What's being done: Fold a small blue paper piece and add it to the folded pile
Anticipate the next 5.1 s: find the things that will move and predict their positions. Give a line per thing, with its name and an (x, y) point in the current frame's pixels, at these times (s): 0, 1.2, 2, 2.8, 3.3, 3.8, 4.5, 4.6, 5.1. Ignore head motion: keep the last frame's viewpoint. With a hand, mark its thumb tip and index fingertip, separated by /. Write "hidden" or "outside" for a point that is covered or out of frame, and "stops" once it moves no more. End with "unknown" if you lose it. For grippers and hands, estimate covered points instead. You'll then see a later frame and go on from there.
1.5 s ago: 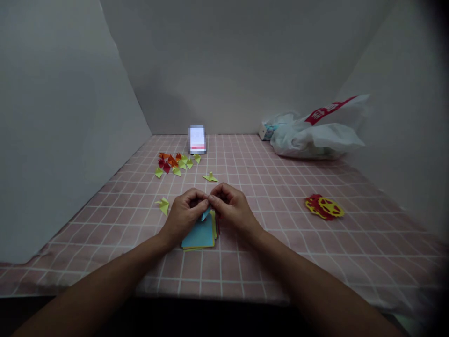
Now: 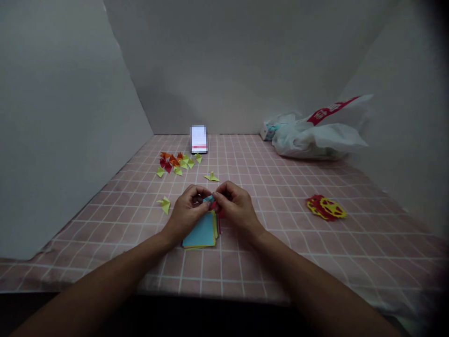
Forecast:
small folded blue paper: (209, 199) (211, 192) (207, 192) (201, 194) (202, 194) (209, 187) (209, 191) stops
left hand: (211, 202)/(210, 195) (203, 192)/(204, 192) (202, 190)/(196, 188) (197, 186)/(191, 186) (199, 186)/(195, 185) (204, 193)/(204, 185) (203, 195)/(207, 195) (202, 194)/(206, 195) (203, 197)/(212, 187)
right hand: (214, 194)/(218, 200) (217, 189)/(221, 194) (214, 192)/(218, 197) (206, 199)/(211, 205) (205, 201)/(208, 209) (213, 196)/(214, 198) (207, 200)/(208, 205) stops

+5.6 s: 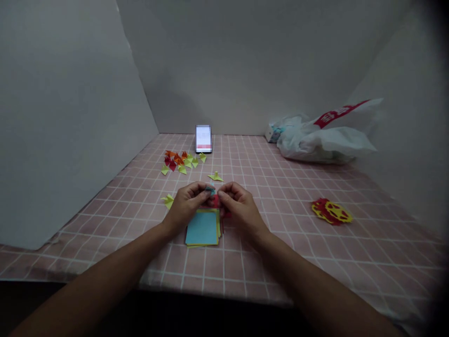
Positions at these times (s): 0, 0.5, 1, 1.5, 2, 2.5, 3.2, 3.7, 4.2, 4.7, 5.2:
left hand: (213, 192)/(214, 191) (217, 197)/(215, 192) (214, 195)/(214, 192) (202, 185)/(207, 186) (216, 201)/(217, 189) (217, 195)/(212, 199) (214, 192)/(212, 197) (216, 192)/(212, 199) (218, 200)/(215, 200) (217, 200)/(214, 188) (214, 197)/(213, 193)
right hand: (217, 192)/(221, 196) (215, 196)/(220, 196) (218, 199)/(216, 199) (217, 197)/(207, 194) (216, 193)/(217, 189) (217, 193)/(221, 199) (216, 194)/(220, 200) stops

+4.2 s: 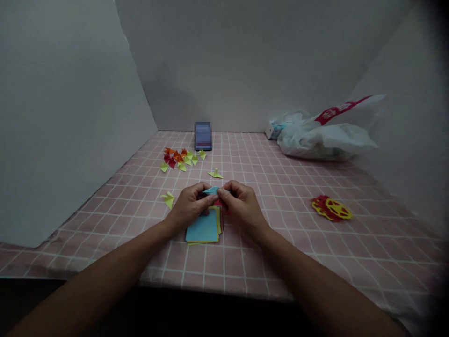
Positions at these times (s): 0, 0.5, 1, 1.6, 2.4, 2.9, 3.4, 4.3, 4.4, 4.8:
small folded blue paper: (212, 191) (213, 191) (214, 193) (216, 192) (213, 195) (216, 189) (217, 195) (220, 187) (225, 184) (219, 190)
left hand: (219, 197)/(215, 197) (217, 197)/(214, 185) (214, 194)/(213, 191) (216, 198)/(216, 192) (220, 199)/(217, 191) (217, 191)/(208, 191) (218, 193)/(210, 199) (213, 187)/(206, 196) (209, 183)/(203, 192) (214, 190)/(214, 193)
right hand: (218, 190)/(222, 199) (218, 189)/(221, 201) (218, 187)/(221, 200) (221, 186)/(225, 199) (219, 188)/(224, 201) (225, 180)/(224, 198) (218, 189)/(225, 197) (226, 182)/(232, 192) (231, 178)/(235, 189) (222, 184)/(227, 195)

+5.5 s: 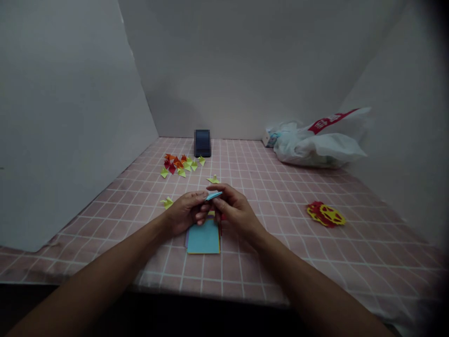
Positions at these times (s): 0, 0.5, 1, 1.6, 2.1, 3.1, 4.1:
left hand: (212, 196)/(210, 203) (214, 200)/(211, 200) (214, 199)/(209, 190) (214, 199)/(208, 192) stops
right hand: (213, 198)/(208, 193) (213, 196)/(218, 202) (213, 198)/(217, 192) (214, 198)/(217, 191) (214, 198)/(216, 193) (215, 197)/(219, 196) (215, 199)/(217, 199)

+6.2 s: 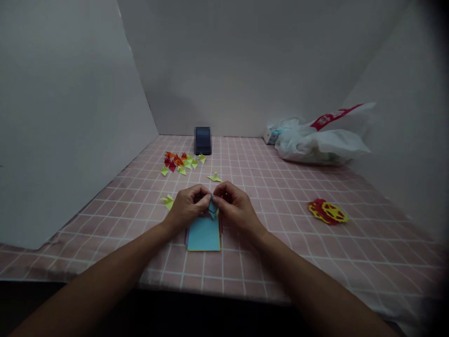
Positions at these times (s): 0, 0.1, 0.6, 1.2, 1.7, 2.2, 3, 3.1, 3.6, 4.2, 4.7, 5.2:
small folded blue paper: (213, 207) (212, 207) (211, 205) (212, 204) (212, 202) (210, 198) (210, 190) (210, 190) (211, 191) (213, 191) stops
left hand: (213, 198)/(211, 201) (212, 198)/(211, 202) (212, 196)/(210, 200) (211, 197)/(210, 201) (210, 196)/(210, 199) (209, 191)/(208, 196) (211, 192)/(207, 192) (211, 194)/(207, 194) (213, 196)/(207, 198) (212, 194)/(212, 194) (216, 196)/(218, 192) (212, 193)/(210, 196)

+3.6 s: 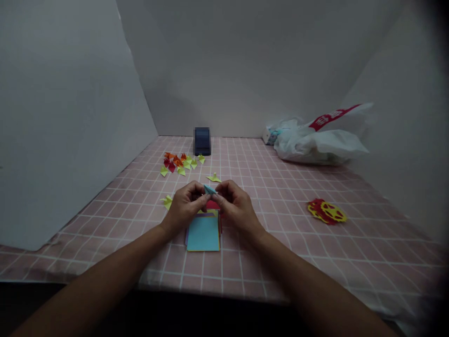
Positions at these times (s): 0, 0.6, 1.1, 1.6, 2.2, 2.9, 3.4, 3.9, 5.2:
left hand: (212, 196)/(206, 198) (211, 194)/(211, 195) (215, 196)/(217, 192) (211, 194)/(209, 196) (212, 195)/(208, 192) stops

